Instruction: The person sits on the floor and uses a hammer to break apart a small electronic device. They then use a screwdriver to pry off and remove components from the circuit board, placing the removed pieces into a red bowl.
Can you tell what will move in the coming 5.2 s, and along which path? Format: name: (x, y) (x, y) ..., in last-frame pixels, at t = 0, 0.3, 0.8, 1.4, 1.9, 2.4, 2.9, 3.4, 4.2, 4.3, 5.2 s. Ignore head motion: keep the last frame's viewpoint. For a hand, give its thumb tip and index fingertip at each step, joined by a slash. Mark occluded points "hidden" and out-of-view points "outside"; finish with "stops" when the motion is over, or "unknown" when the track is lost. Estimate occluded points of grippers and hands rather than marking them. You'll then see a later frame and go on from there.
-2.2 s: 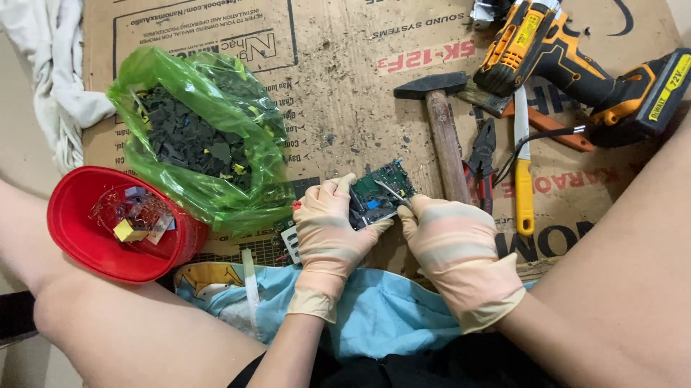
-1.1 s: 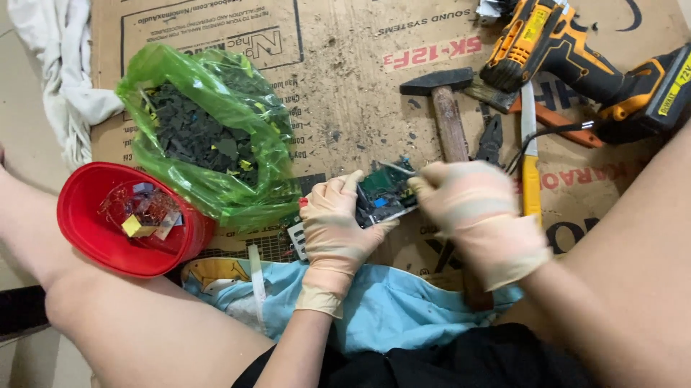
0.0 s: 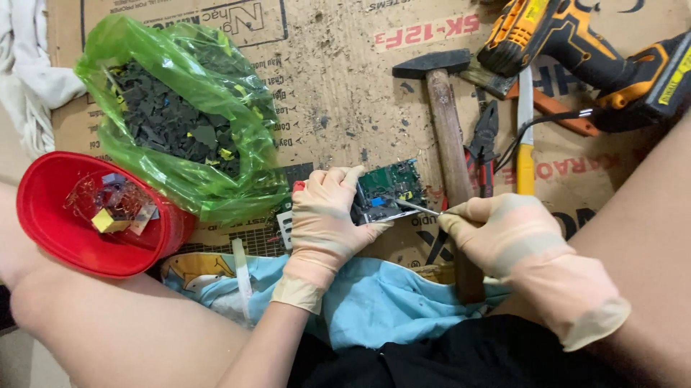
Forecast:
green circuit board: (354, 202) (357, 201) (358, 200) (358, 200) (356, 199) (361, 195) (363, 189) (359, 192) (363, 203) stops
flathead screwdriver: (443, 216) (440, 222) (429, 224) (420, 229) (415, 212) (462, 202) (457, 210) (442, 208) (412, 184) (401, 177) (430, 204)
small dark gray component: hidden hidden hidden hidden hidden hidden hidden (326, 97) (342, 109) stops
left hand: (383, 227)/(362, 169) (385, 227)/(364, 168) (389, 224)/(365, 169) (391, 213)/(360, 164) (398, 206)/(354, 163) (405, 201)/(363, 156) (389, 165)/(390, 166) (378, 178)/(331, 123) (389, 216)/(360, 164) (388, 214)/(359, 163) (396, 214)/(367, 176)
right hand: (445, 229)/(447, 219) (444, 235)/(447, 224) (426, 236)/(435, 235) (420, 236)/(431, 256) (408, 215)/(427, 231) (460, 214)/(470, 218) (459, 221)/(463, 220) (441, 217)/(444, 216) (426, 196)/(432, 197) (423, 190)/(420, 195) (418, 209)/(433, 218)

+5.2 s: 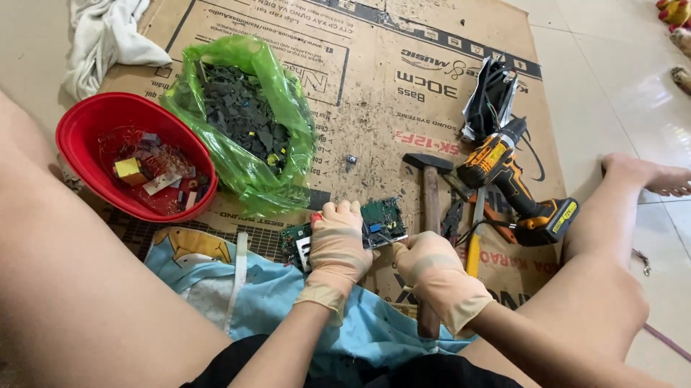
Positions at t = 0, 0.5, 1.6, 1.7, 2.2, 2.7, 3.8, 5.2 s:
green circuit board: (345, 231) (346, 232) (345, 227) (347, 227) (349, 228) (348, 226) (347, 225) (349, 217)
flathead screwdriver: (399, 247) (410, 257) (398, 247) (402, 248) (403, 243) (404, 217) (390, 253) (413, 224)
left hand: (368, 250)/(353, 212) (362, 250)/(349, 208) (361, 245)/(347, 196) (365, 246)/(350, 197) (368, 250)/(351, 199) (369, 247)/(351, 198) (367, 244)/(350, 196) (350, 71)/(346, 67)
right hand: (393, 247)/(397, 260) (399, 263)/(407, 271) (389, 253)/(400, 257) (389, 254)/(404, 262) (399, 248)/(408, 254) (407, 219)/(417, 227) (380, 254)/(390, 267) (410, 229)/(405, 242)

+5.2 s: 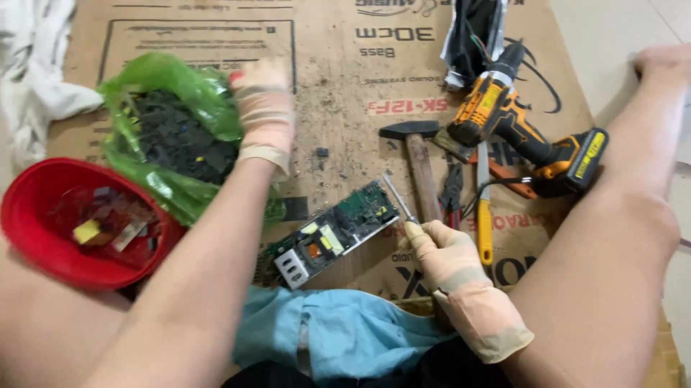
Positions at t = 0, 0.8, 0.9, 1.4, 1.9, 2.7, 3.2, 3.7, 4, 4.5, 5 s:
flathead screwdriver: (412, 220) (365, 232) (366, 237) (346, 255) (345, 257) (360, 247) (360, 245) (358, 242) (365, 244) (367, 243) (376, 240)
small blue component: hidden hidden hidden (268, 238) (266, 234) (249, 232) (253, 231) (258, 229) (259, 229) (259, 230) (272, 211)
left hand: (299, 65)/(294, 61) (200, 187)/(199, 187) (224, 195)/(227, 195) (269, 241)/(282, 226) (262, 235)/(280, 223) (246, 234)/(262, 218) (243, 232)/(265, 219) (250, 234)/(273, 219) (252, 232)/(277, 218) (248, 233)/(276, 221) (267, 206)/(278, 218)
right hand: (409, 227)/(407, 242) (361, 243)/(366, 256) (365, 248)/(370, 262) (350, 257)/(349, 282) (348, 259)/(348, 285) (358, 256)/(357, 272) (357, 255)/(361, 272) (356, 252)/(358, 268) (365, 253)/(365, 269) (364, 253)/(365, 268) (373, 248)/(372, 264)

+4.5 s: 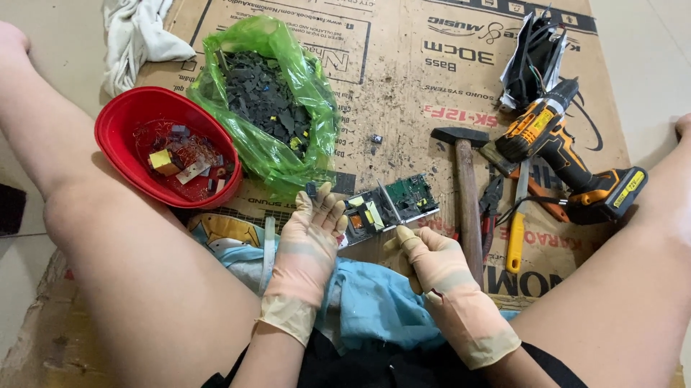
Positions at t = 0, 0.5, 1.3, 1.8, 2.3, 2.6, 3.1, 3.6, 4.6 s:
green circuit board: (376, 210) (376, 210) (370, 207) (373, 219) (373, 219) (373, 219) (380, 222) (386, 227) (380, 235)
flathead screwdriver: (402, 224) (409, 224) (447, 227) (452, 216) (452, 213) (449, 214) (462, 231) (454, 207) (432, 218)
small blue component: (311, 190) (331, 173) (286, 92) stops
small dark gray component: (377, 138) (377, 138) (377, 138) (376, 143) (303, 115) hidden hidden hidden hidden
left hand: (298, 192)/(324, 188) (325, 170)/(330, 183) (382, 209)/(365, 182) (379, 136)/(370, 133) (303, 123)/(300, 116) (290, 126)/(257, 76) (406, 250)/(373, 182) (401, 247)/(379, 192) (400, 256)/(380, 200)
right hand: (398, 232)/(396, 246) (405, 231)/(401, 245) (449, 238)/(453, 233) (463, 220)/(462, 220) (456, 220)/(455, 222) (455, 222)/(456, 222) (463, 238)/(466, 239) (459, 192)/(475, 213) (458, 228)/(451, 225)

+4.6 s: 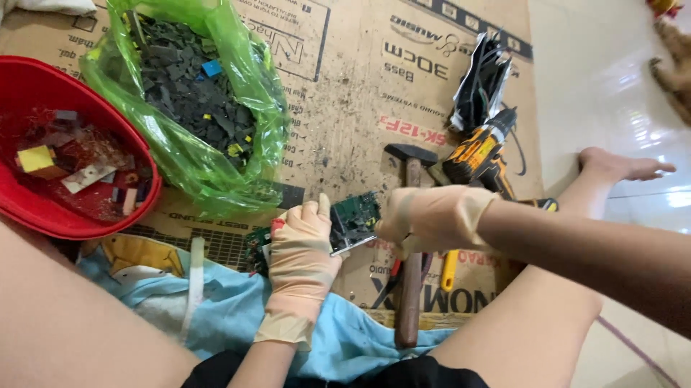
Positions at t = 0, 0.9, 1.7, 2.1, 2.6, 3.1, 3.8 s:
flathead screwdriver: (382, 227) (379, 236) (383, 234) (387, 244) (384, 254) (385, 261) (385, 262)
right hand: (409, 241)/(400, 236) (384, 244)/(396, 265) (397, 250)/(395, 258) (380, 252)/(392, 264) (386, 255)/(395, 264) (393, 269)/(395, 276) (392, 271)/(396, 279)

